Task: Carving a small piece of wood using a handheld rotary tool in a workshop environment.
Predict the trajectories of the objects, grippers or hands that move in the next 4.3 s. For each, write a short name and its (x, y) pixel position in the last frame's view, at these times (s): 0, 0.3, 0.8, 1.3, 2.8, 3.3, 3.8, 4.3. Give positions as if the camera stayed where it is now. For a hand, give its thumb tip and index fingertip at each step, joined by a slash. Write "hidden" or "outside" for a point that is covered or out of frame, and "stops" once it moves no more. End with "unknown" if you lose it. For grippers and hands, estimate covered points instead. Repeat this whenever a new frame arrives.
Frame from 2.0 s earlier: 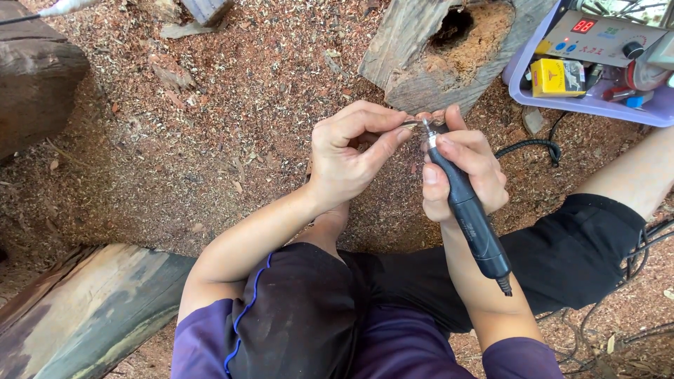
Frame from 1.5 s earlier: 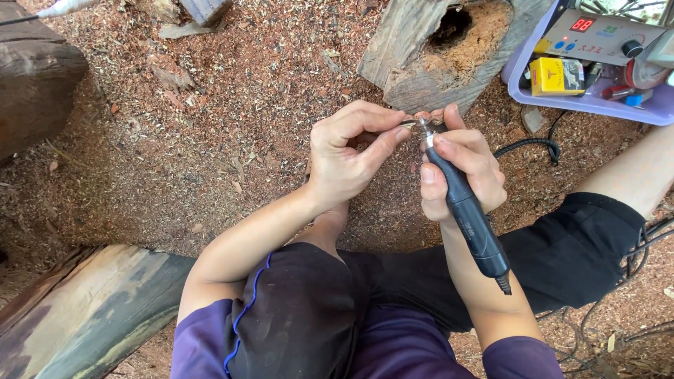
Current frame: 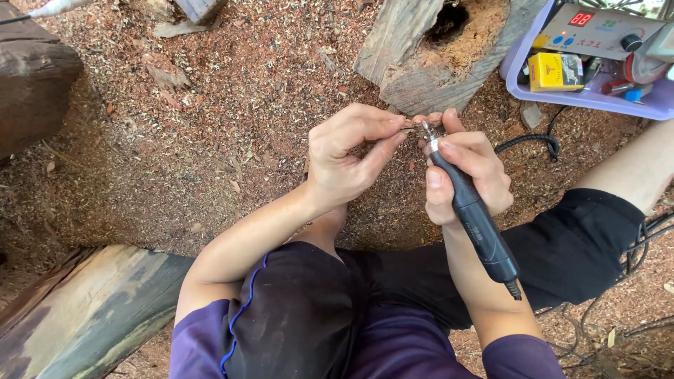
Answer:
left hand: (404, 130)/(403, 127) (402, 130)/(403, 130) (402, 132)/(404, 132) (402, 132)/(404, 133) (394, 126)/(387, 108) (396, 132)/(394, 113) stops
right hand: (432, 164)/(437, 145) (428, 165)/(434, 145) (425, 165)/(431, 146) (430, 165)/(434, 146) (445, 156)/(459, 132) (436, 162)/(446, 141) (428, 164)/(437, 146) (433, 160)/(442, 140)

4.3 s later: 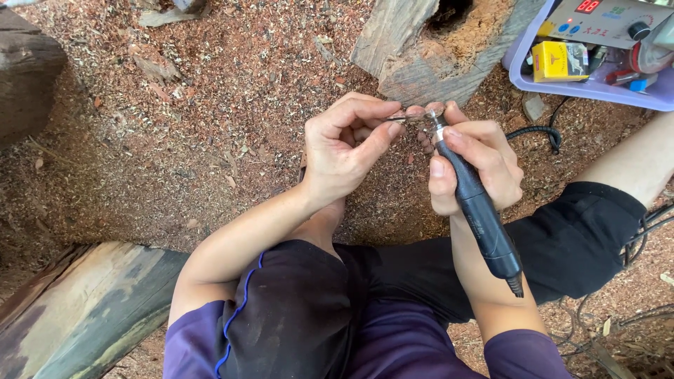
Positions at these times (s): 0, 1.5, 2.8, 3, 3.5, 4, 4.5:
black handheld rotary tool: (478, 210) (559, 220) (466, 200) (465, 200) (463, 200) stops
right hand: (435, 156)/(444, 135) (540, 169)/(548, 139) (428, 153)/(441, 132) (427, 154)/(440, 130) (422, 157)/(435, 133) stops

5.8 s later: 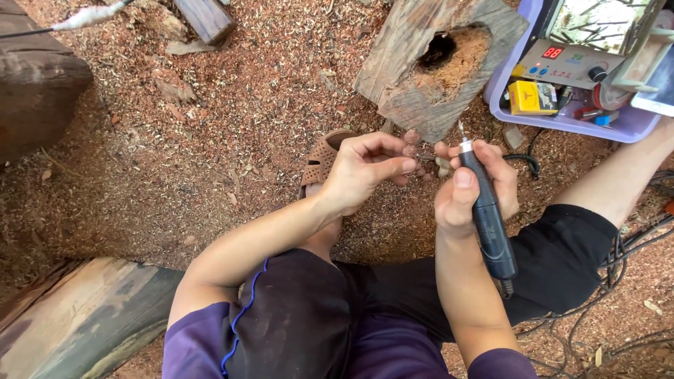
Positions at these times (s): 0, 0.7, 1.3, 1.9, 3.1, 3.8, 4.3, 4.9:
black handheld rotary tool: (485, 211) (462, 214) (457, 216) (455, 212) (485, 210) (481, 210) (470, 214) (471, 211)
small beaded wood carving: (411, 151) (411, 146) (412, 144) (412, 142) (405, 139) stops
left hand: (415, 163)/(409, 149) (408, 160)/(410, 153) (411, 157)/(413, 152) (413, 156)/(413, 149) (399, 145)/(403, 143) stops
right hand: (463, 171)/(478, 147) (427, 170)/(435, 149) (422, 169)/(432, 151) (424, 166)/(433, 146) (433, 163)/(439, 148) (429, 164)/(434, 150) (423, 169)/(429, 153) (424, 168)/(431, 153)

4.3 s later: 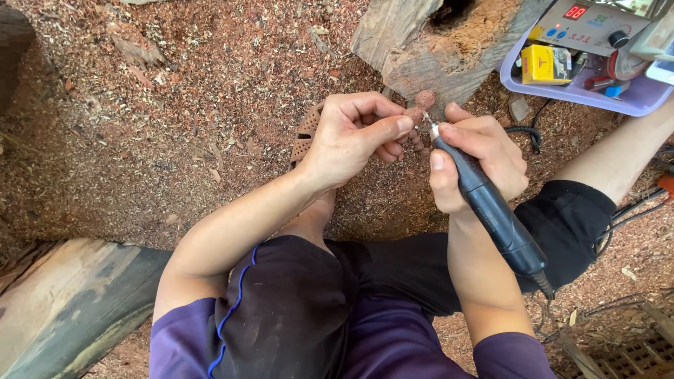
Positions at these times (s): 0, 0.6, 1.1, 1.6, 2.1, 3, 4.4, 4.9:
black handheld rotary tool: (487, 203) (488, 201) (494, 200) (504, 197) (504, 195) (507, 194) (496, 196) (539, 195)
left hand: (408, 121)/(410, 119) (408, 121)/(411, 119) (410, 120)/(410, 117) (408, 120)/(411, 119) (404, 115)/(407, 119) (400, 114)/(404, 115) (392, 109)/(402, 113) (399, 125)/(401, 122)
right hand: (435, 152)/(442, 133) (436, 150)/(444, 132) (440, 145)/(446, 129) (449, 142)/(454, 124) (442, 143)/(450, 126) (449, 140)/(454, 125) (442, 147)/(446, 128) (500, 141)/(514, 117)

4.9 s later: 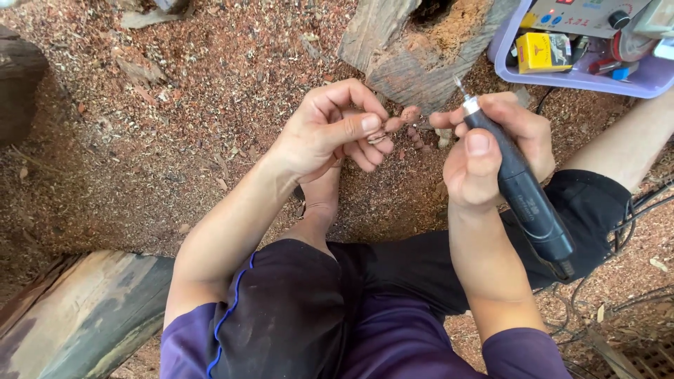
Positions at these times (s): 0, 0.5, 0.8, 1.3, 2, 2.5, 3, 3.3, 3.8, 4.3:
black handheld rotary tool: (519, 185) (518, 191) (489, 192) (486, 189) (481, 190) (486, 189) (492, 184) (494, 183) (488, 188) (486, 186)
small beaded wood carving: (395, 123) (393, 95) (395, 98) (392, 96) stops
left hand: (379, 123)/(382, 120) (386, 112)/(386, 87) (390, 106)/(387, 87) (382, 103)/(383, 86) (388, 105)/(385, 89) (385, 106)/(384, 89) stops
right hand: (476, 133)/(491, 108) (456, 137)/(465, 119) (433, 135)/(437, 119) (429, 130)/(433, 117) (424, 131)/(430, 118) (433, 130)/(436, 116) (441, 126)/(441, 111) (442, 126)/(443, 110) (437, 130)/(439, 115) (434, 133)/(436, 116)

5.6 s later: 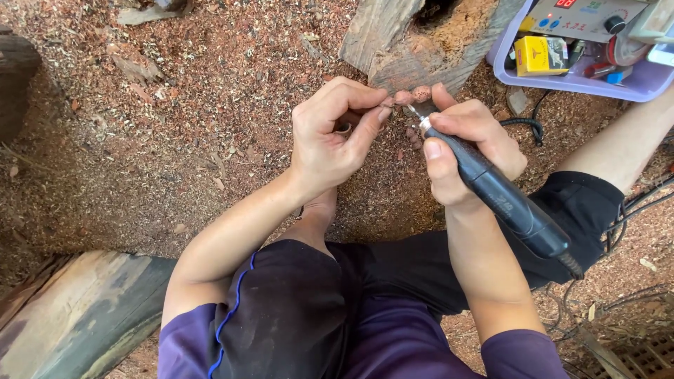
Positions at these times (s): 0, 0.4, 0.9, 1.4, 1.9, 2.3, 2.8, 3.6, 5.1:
black handheld rotary tool: (494, 187) (499, 191) (497, 194) (510, 193) (514, 192) (515, 190) (516, 188) (517, 185) (511, 196)
small beaded wood carving: (403, 98) (407, 100) (408, 103) (410, 106) (408, 107) (408, 106) (406, 106) (408, 107) (410, 113)
left hand: (387, 107)/(383, 102) (390, 110)/(384, 108) (392, 114)/(389, 110) (393, 117)/(391, 114) (392, 119)/(390, 117) (389, 116)/(387, 114) (389, 116)/(385, 112) (388, 117)/(386, 115) (388, 132)/(392, 121)
right hand: (433, 136)/(437, 120) (436, 142)/(439, 124) (434, 145)/(437, 127) (441, 146)/(446, 127) (445, 144)/(448, 128) (447, 145)/(449, 130) (445, 142)/(447, 127) (446, 138)/(447, 120) (439, 149)/(440, 133)

